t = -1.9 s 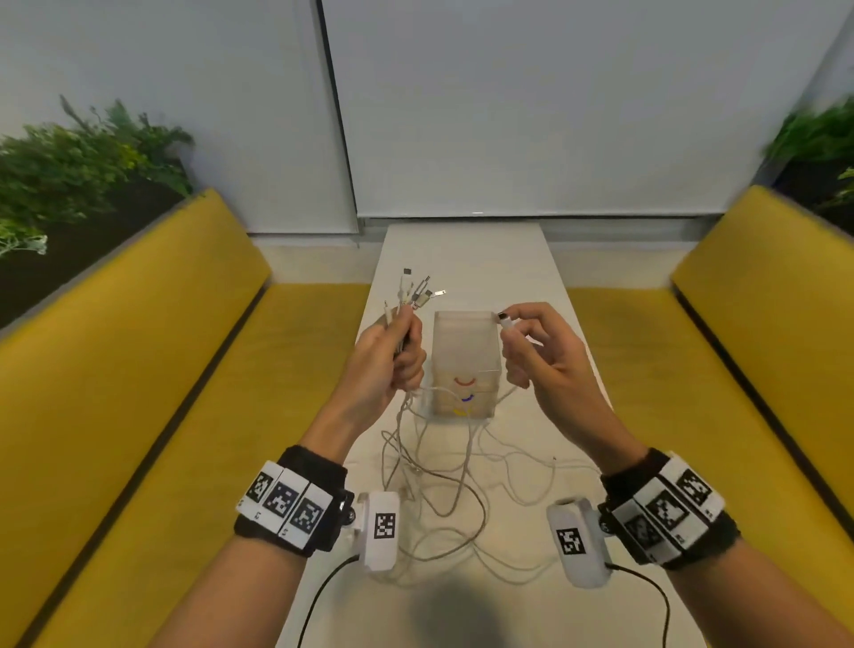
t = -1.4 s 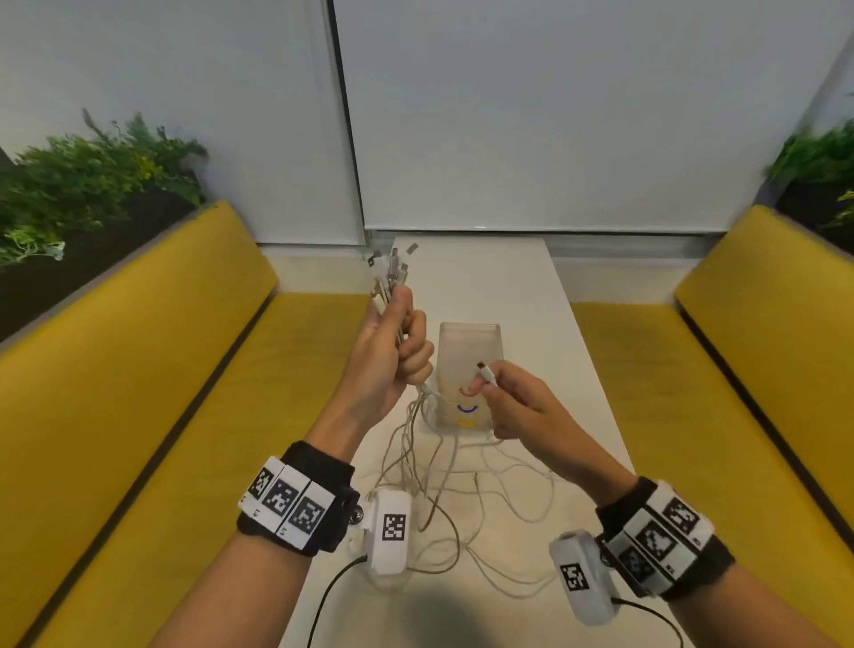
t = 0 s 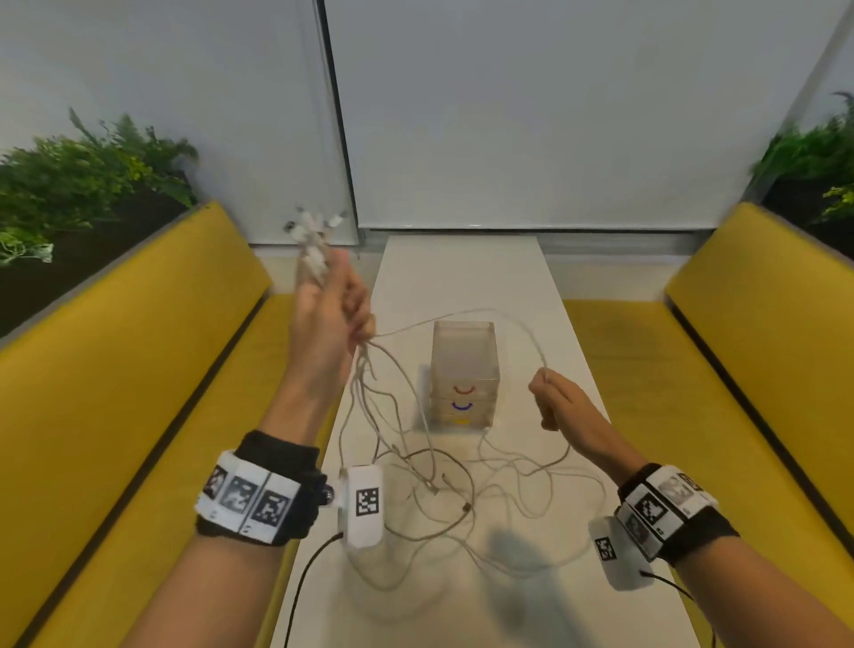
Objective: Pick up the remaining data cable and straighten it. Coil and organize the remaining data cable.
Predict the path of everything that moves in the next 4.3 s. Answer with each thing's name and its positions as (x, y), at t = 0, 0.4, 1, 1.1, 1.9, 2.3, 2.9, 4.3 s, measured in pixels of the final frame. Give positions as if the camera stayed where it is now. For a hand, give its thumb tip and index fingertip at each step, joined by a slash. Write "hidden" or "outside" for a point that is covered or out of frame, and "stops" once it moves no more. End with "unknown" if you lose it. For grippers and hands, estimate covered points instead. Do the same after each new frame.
bundle of white data cables: (376, 394) (417, 412) (403, 400) (387, 399) (384, 410) (382, 426) (403, 424) (455, 341)
left hand: (332, 251)/(347, 272) (453, 316)/(445, 334) (418, 295)/(401, 318) (403, 291)/(388, 313) (428, 338)/(403, 338) (403, 335)/(376, 339) (428, 320)/(431, 318) (392, 207)/(407, 237)
right hand: (527, 385)/(546, 401) (511, 367)/(496, 384) (510, 412)/(485, 435) (536, 432)/(522, 441) (513, 433)/(507, 441) (473, 449)/(485, 463) (516, 381)/(520, 388) (447, 381)/(446, 386)

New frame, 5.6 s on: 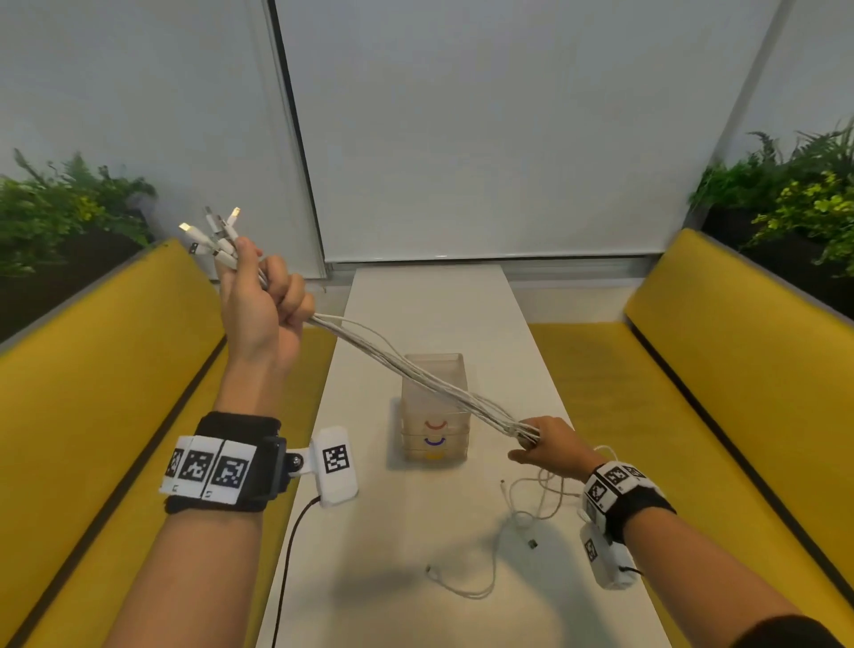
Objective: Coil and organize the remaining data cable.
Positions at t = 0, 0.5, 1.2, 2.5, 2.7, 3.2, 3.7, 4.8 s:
bundle of white data cables: (414, 374) (398, 382) (419, 383) (382, 363) (359, 360) (426, 409) (449, 396) (433, 395)
left hand: (240, 244)/(265, 266) (226, 254)/(251, 273) (286, 258)/(305, 278) (221, 220)/(247, 246) (189, 209)/(213, 237) (423, 311)/(422, 322) (422, 295)/(436, 331) (436, 280)/(442, 299)
right hand: (511, 456)/(534, 450) (525, 477)/(539, 459) (534, 421)/(522, 467) (556, 492)/(577, 517) (579, 528)/(590, 536) (456, 444)/(451, 362) (418, 402)/(432, 412) (437, 407)/(424, 325)

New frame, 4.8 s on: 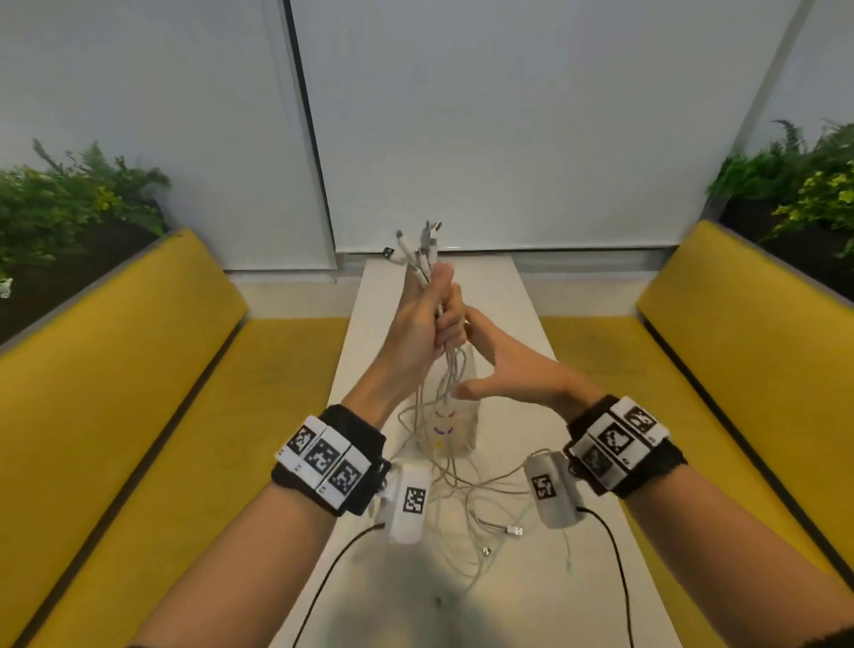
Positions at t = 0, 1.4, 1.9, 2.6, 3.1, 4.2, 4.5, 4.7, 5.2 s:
bundle of white data cables: (444, 381) (494, 408) (484, 393) (453, 403) (454, 418) (440, 395) (445, 401) (450, 402) (438, 373)
left hand: (449, 267)/(454, 286) (465, 415)/(453, 440) (437, 361)/(453, 373) (430, 343)/(437, 348) (440, 330)/(436, 331) (454, 383)/(503, 351) (445, 439)/(478, 450) (441, 446)/(454, 457) (423, 402)/(428, 402)
right hand: (448, 394)/(436, 313) (453, 391)/(453, 398) (454, 369)/(447, 365) (432, 374)/(428, 358) (423, 357)/(415, 369) (437, 424)/(435, 408) (455, 417)/(455, 411) (450, 422)/(445, 416) (431, 380)/(431, 380)

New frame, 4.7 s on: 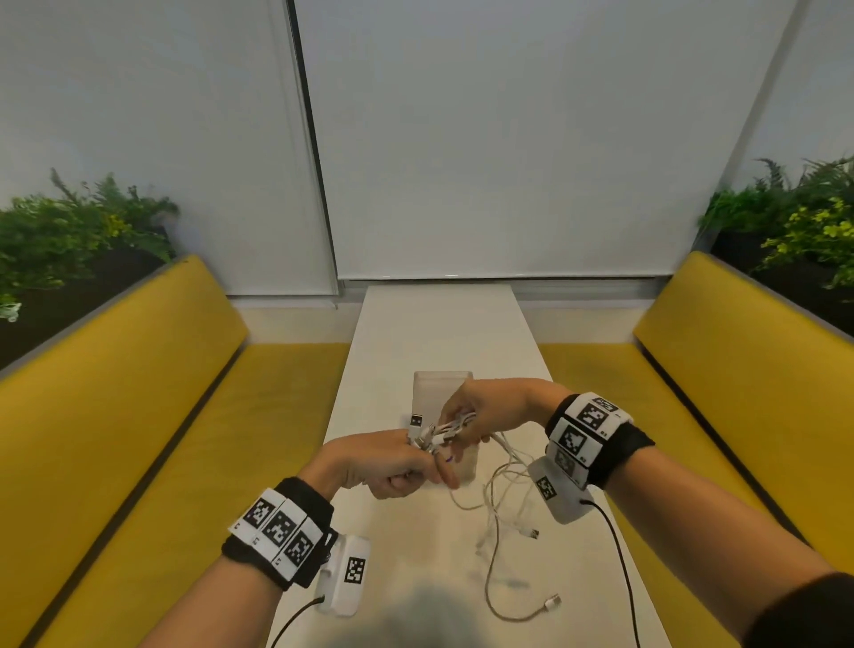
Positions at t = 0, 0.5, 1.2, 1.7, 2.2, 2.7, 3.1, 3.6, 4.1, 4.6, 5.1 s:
bundle of white data cables: (451, 430) (440, 401) (414, 380) (408, 372) (413, 401) (436, 412) (433, 431) (421, 397) (411, 377) (440, 390) (462, 440)
left hand: (443, 475)/(456, 487) (424, 431)/(430, 431) (420, 337)/(434, 352) (407, 323)/(419, 337) (433, 323)/(413, 364) (459, 440)/(417, 439) (447, 457)/(428, 464) (432, 368)/(434, 416) (415, 330)/(418, 352) (458, 355)/(437, 392) (492, 475)/(461, 483)
right hand: (451, 451)/(446, 444) (433, 408)/(432, 408) (415, 403)/(408, 394) (426, 419)/(426, 382) (401, 437)/(407, 470) (429, 455)/(446, 442) (448, 418)/(442, 427) (434, 374)/(433, 406) (411, 435)/(412, 459) (429, 459)/(433, 449) (442, 402)/(456, 440)

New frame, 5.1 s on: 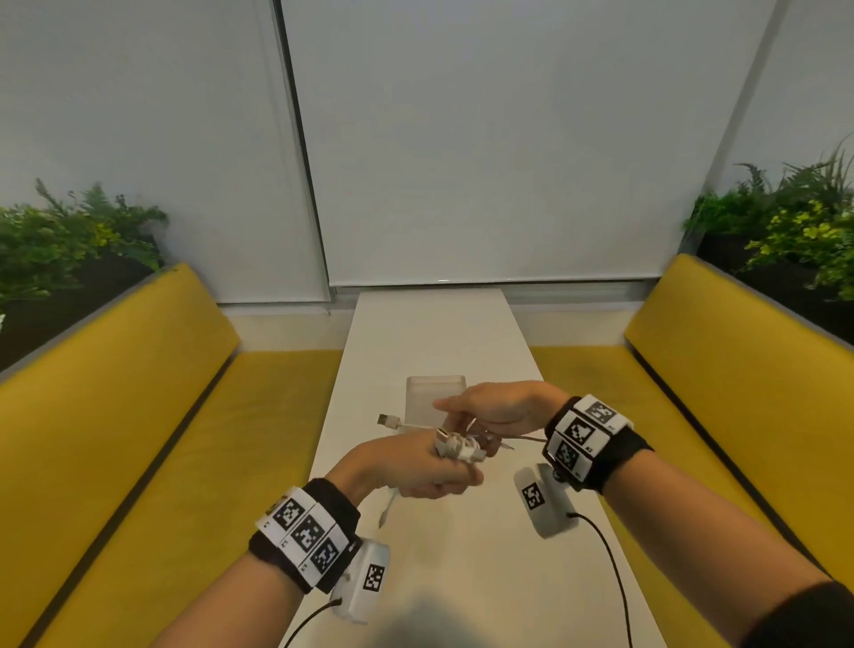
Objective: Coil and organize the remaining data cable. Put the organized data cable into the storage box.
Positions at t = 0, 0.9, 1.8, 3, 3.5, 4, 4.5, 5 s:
bundle of white data cables: (454, 445) (442, 458) (449, 435) (447, 406) (461, 389) (460, 384) (460, 401) (441, 399)
left hand: (484, 478)/(454, 488) (461, 485)/(458, 473) (458, 468)/(448, 457) (456, 406)/(416, 396) (456, 385)/(458, 389) (460, 381)/(441, 383) (441, 384)/(436, 389) (421, 380)/(430, 394)
right hand: (433, 407)/(448, 444) (435, 410)/(438, 451) (455, 407)/(427, 408) (464, 411)/(461, 380) (474, 403)/(485, 372) (470, 400)/(480, 373) (467, 411)/(473, 392) (444, 416)/(454, 398)

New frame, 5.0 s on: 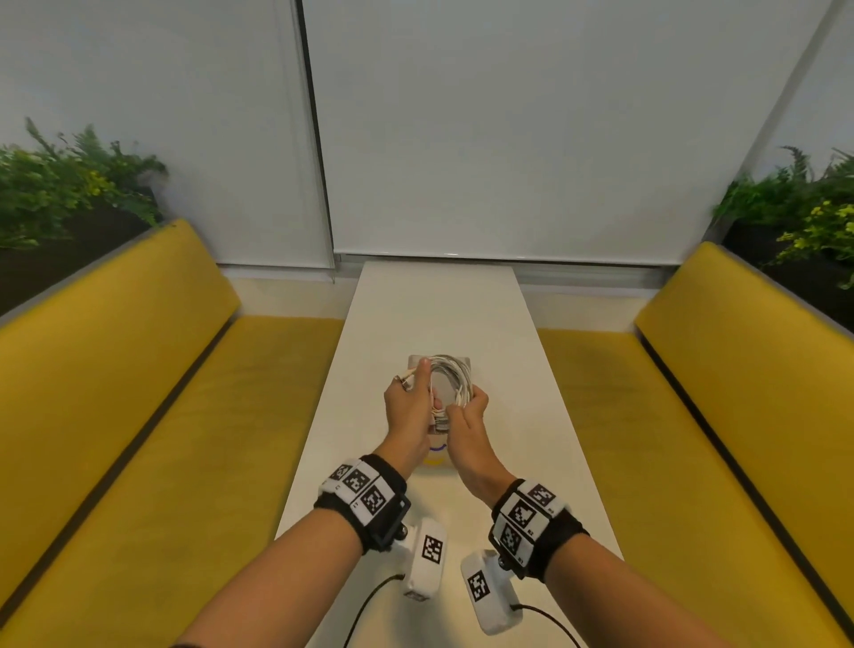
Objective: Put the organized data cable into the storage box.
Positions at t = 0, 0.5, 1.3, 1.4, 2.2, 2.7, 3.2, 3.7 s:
bundle of white data cables: (444, 385) (406, 446) (399, 456) (401, 454) (447, 450) (451, 449) (459, 442) (450, 438)
clear plastic storage box drawer: hidden (440, 429) (435, 431) (437, 433) (453, 452) stops
left hand: (425, 362)/(433, 378) (391, 410)/(397, 428) (383, 421)/(391, 436) (385, 418)/(393, 431) (430, 413)/(420, 417) (466, 466)/(439, 445) (441, 461)/(452, 444) (442, 472)/(447, 462)
right hand: (447, 404)/(459, 384) (460, 447)/(445, 449) (435, 433)/(433, 440) (436, 442)/(432, 448) (440, 478)/(440, 475) (450, 480)/(446, 468) stops

